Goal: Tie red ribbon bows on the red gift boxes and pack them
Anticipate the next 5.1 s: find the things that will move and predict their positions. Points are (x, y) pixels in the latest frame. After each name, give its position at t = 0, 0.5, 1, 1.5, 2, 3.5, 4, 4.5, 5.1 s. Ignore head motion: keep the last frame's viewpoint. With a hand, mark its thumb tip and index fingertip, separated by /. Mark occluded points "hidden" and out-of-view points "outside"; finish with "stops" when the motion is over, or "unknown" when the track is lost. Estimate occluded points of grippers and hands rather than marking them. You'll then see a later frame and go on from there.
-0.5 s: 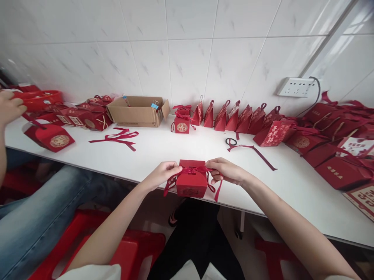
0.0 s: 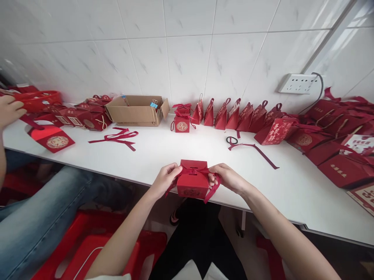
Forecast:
red gift box with red ribbon bow: (193, 179) (194, 179) (201, 178) (201, 182) (204, 181) (203, 182) (202, 185) (202, 186) (201, 183)
left hand: (183, 166)/(174, 175) (179, 167)/(175, 177) (188, 169)/(182, 179) (189, 170)/(183, 177) (203, 169)/(201, 163) (201, 159)/(197, 169) (193, 173)/(189, 177) (192, 174)/(199, 177) (202, 156)/(200, 160)
right hand: (208, 169)/(212, 179) (212, 173)/(222, 180) (222, 174)/(223, 185) (203, 165)/(197, 171) (207, 159)/(203, 167) (203, 165)/(203, 168) (199, 166)/(199, 166) (199, 167)/(197, 168) (202, 168)/(198, 170)

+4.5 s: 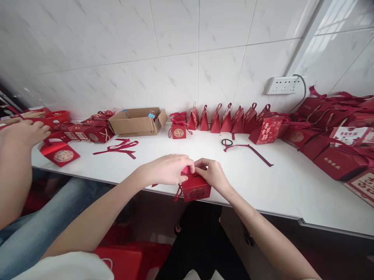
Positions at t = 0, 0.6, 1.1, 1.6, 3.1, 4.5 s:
left hand: (185, 174)/(191, 177) (194, 157)/(193, 161) (190, 167)/(191, 167) (192, 168)/(194, 171) (197, 169)/(195, 167) (198, 170)/(191, 173)
right hand: (193, 168)/(191, 169) (196, 169)/(192, 171) (195, 167)/(194, 168) (197, 168)/(197, 169) (202, 167)/(200, 169) (200, 172)/(200, 173)

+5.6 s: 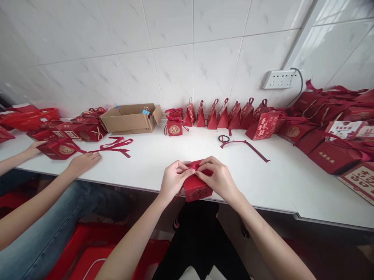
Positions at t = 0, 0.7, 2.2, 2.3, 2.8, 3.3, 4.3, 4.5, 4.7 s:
left hand: (195, 169)/(188, 173) (194, 169)/(189, 173) (191, 174)/(189, 169) (189, 174)/(186, 171) (188, 174)/(181, 180) (185, 171)/(173, 179) (182, 173)/(172, 182) (185, 173)/(177, 182) (189, 175)/(181, 184)
right hand: (197, 171)/(196, 174) (199, 172)/(198, 175) (213, 165)/(214, 167) (205, 170)/(208, 172) (204, 174)/(212, 181) (207, 174)/(215, 183) (212, 177)/(224, 184) (216, 179)/(220, 185) (209, 176)/(209, 182)

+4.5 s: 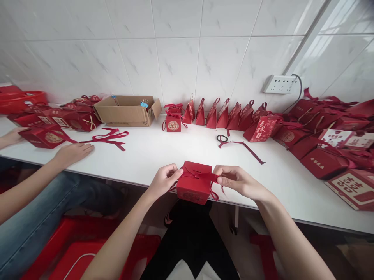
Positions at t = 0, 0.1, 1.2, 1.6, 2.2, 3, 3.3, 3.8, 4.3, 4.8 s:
left hand: (183, 170)/(174, 179) (187, 173)/(179, 181) (193, 161)/(195, 162) (195, 174)/(196, 172) (196, 166)/(198, 176) (197, 167)/(194, 178) (196, 168)/(196, 181) (197, 170)/(200, 182) (190, 173)/(192, 176) (187, 177)/(185, 182)
right hand: (215, 178)/(219, 185) (210, 175)/(208, 180) (197, 173)/(193, 175) (198, 169)/(198, 172) (200, 168)/(198, 170) (207, 173)/(205, 174) (203, 172)/(202, 173) (203, 171)/(204, 175) (208, 181)/(210, 183) (211, 177)/(213, 182)

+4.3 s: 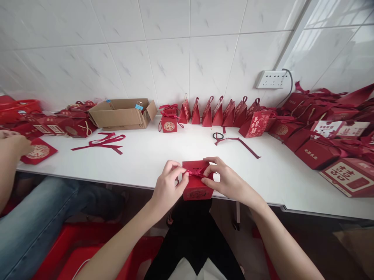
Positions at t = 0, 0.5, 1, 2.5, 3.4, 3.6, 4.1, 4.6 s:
red gift box with red ribbon bow: (197, 180) (197, 180) (198, 179) (201, 180) (206, 168) (209, 169) (203, 169) (204, 167)
left hand: (186, 172)/(188, 175) (183, 176)/(182, 181) (184, 172)/(182, 181) (184, 172)/(181, 186) (192, 159)/(196, 154) (174, 148)/(176, 152) (189, 157)/(189, 166) (193, 165)/(194, 168)
right hand: (204, 178)/(206, 180) (207, 174)/(209, 179) (218, 166)/(221, 178) (218, 170)/(227, 183) (222, 185)/(217, 170) (237, 178)/(233, 182) (221, 178)/(217, 176) (218, 177)/(211, 173)

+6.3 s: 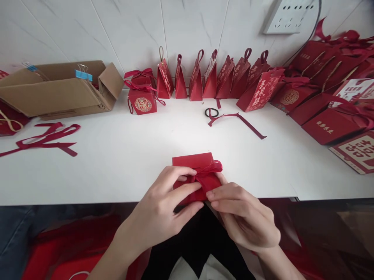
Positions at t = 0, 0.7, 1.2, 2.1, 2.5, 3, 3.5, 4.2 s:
left hand: (195, 200)/(203, 190) (198, 200)/(193, 203) (167, 201)/(167, 183) (176, 165)/(174, 179) (172, 166)/(173, 177) (179, 167)/(173, 176) (185, 163)/(172, 152) (183, 161)/(172, 148)
right hand: (219, 202)/(212, 210) (208, 203)/(207, 186) (208, 199)/(202, 187) (210, 164)/(216, 174) (215, 164)/(218, 174) (174, 195)/(167, 189) (191, 209)/(182, 212) (224, 205)/(213, 189)

